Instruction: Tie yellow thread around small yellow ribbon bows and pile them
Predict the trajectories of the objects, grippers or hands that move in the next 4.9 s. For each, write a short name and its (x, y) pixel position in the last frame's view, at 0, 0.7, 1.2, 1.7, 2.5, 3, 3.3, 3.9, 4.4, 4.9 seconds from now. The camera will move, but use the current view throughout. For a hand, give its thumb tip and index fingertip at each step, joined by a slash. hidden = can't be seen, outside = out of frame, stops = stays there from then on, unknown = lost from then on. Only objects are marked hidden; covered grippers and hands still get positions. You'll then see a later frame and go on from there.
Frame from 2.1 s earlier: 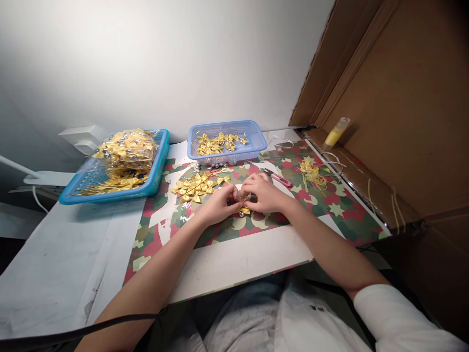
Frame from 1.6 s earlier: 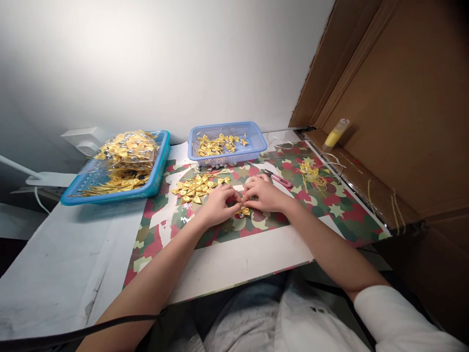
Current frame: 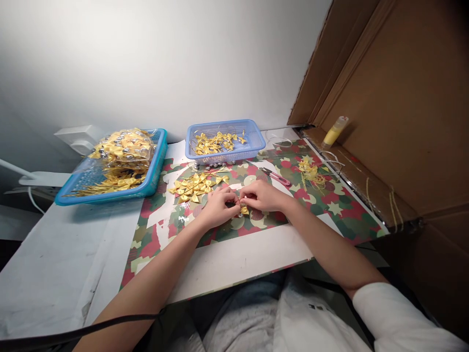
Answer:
yellow ribbon bow with loop: (244, 209) (245, 207) (248, 205) (249, 207) (248, 209) (248, 209) (248, 209) (247, 209) (243, 228) (245, 256)
pink thread snips: (278, 178) (278, 178) (278, 178) (273, 176) (263, 203) (261, 203) (260, 203) (267, 192) (253, 180) (241, 211)
left hand: (240, 205)/(235, 211) (239, 209)/(235, 213) (242, 210)/(242, 212) (244, 206)/(248, 202) (243, 203)/(244, 207) (243, 203)/(245, 207) (242, 203)/(244, 207) (235, 199)/(239, 197) (224, 187)/(226, 190) (225, 188)/(227, 190)
right hand: (243, 201)/(246, 206) (247, 193)/(250, 198) (247, 188)/(243, 188) (273, 180)/(281, 178) (260, 205)/(271, 208) (258, 205)/(271, 208) (257, 204)/(270, 208) (261, 198)/(276, 199) (241, 200)/(253, 195) (242, 236)/(250, 223)

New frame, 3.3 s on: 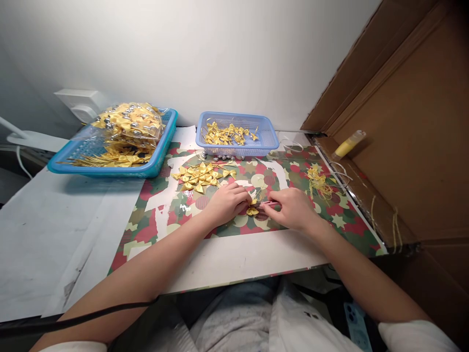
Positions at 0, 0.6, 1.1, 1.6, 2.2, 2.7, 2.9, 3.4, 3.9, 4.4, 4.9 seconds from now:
yellow ribbon bow with loop: (253, 207) (252, 208) (246, 226) (245, 256) (246, 198) (250, 189) (250, 190) (251, 187) (249, 185) (250, 189) (252, 195)
pink thread snips: (269, 203) (278, 194) (267, 179) (249, 209) (288, 179) (288, 187) (288, 189) (294, 181) (277, 171) (282, 177) (282, 177)
left hand: (247, 201)/(248, 205) (241, 195)/(246, 194) (233, 181)/(234, 184) (233, 183)/(234, 185) (236, 185)/(237, 187) (248, 191)/(242, 193) (250, 193)/(243, 196) (246, 188)/(241, 188) (242, 185)/(236, 200) (243, 193)/(238, 202) (242, 196)/(242, 203)
right hand: (264, 204)/(276, 210) (268, 199)/(283, 202) (248, 198)/(261, 194) (245, 234)/(255, 222) (252, 199)/(274, 195) (258, 190)/(278, 195) (259, 190)/(279, 197) (262, 183)/(280, 190) (273, 176)/(281, 184) (255, 198)/(258, 198) (257, 195)/(259, 205)

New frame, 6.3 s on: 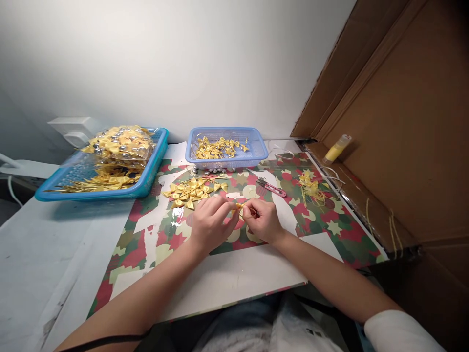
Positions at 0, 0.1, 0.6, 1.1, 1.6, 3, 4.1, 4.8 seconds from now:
left hand: (236, 209)/(235, 212) (238, 209)/(236, 211) (236, 211)/(233, 215) (234, 209)/(231, 220) (231, 209)/(229, 220) (236, 208)/(230, 224) (195, 191)/(195, 192) (205, 203)/(202, 206)
right hand: (245, 208)/(247, 218) (245, 208)/(246, 218) (243, 210)/(245, 219) (244, 210)/(245, 219) (246, 210)/(248, 219) (251, 202)/(251, 210) (251, 199)/(255, 208) (259, 191)/(257, 197)

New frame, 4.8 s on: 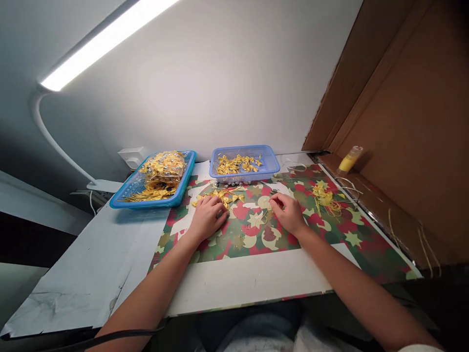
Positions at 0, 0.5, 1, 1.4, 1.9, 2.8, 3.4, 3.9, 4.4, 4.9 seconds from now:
left hand: (226, 212)/(223, 214) (225, 208)/(222, 208) (237, 215)/(240, 210) (248, 221)/(252, 222) (242, 217)/(240, 220) (240, 211)/(240, 222) (256, 230)/(254, 232) (252, 223)/(249, 228) (249, 220)/(246, 231) (250, 223)/(248, 238)
right hand: (272, 201)/(272, 207) (262, 218)/(262, 214) (257, 214)/(259, 218) (250, 217)/(253, 221) (255, 214)/(252, 210) (253, 220)/(254, 226) (252, 221)/(252, 225) (250, 222)/(251, 221) (252, 220)/(255, 224) (251, 221)/(253, 225)

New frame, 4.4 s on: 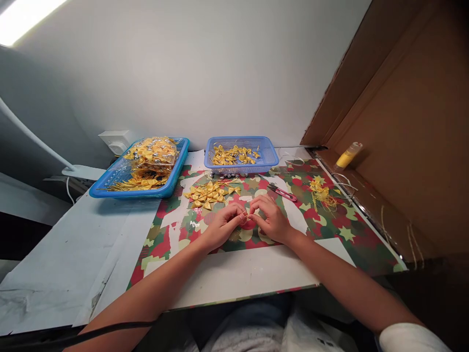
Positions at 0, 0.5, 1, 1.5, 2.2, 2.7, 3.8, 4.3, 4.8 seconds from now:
left hand: (246, 214)/(242, 224) (247, 217)/(244, 231) (243, 215)/(238, 226) (237, 206)/(240, 209) (239, 206)/(240, 206) (239, 205)/(239, 205) (240, 208)/(243, 208) (233, 203)/(234, 204) (242, 222)/(241, 216)
right hand: (249, 214)/(252, 217) (248, 214)/(250, 218) (247, 217)/(247, 217) (253, 211)/(255, 214) (244, 210)/(242, 215) (243, 215)/(245, 218) (242, 219)/(242, 227) stops

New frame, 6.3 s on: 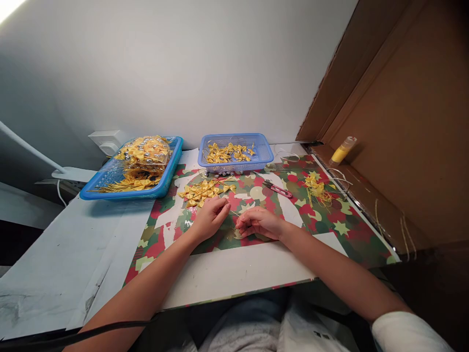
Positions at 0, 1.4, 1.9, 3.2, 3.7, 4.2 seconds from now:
left hand: (230, 204)/(221, 216) (244, 211)/(239, 214) (240, 211)/(241, 214) (235, 207)/(227, 219) (233, 205)/(224, 216) (234, 212)/(233, 209)
right hand: (239, 220)/(239, 227) (239, 207)/(238, 213) (240, 206)/(236, 211) (242, 219)/(239, 224) stops

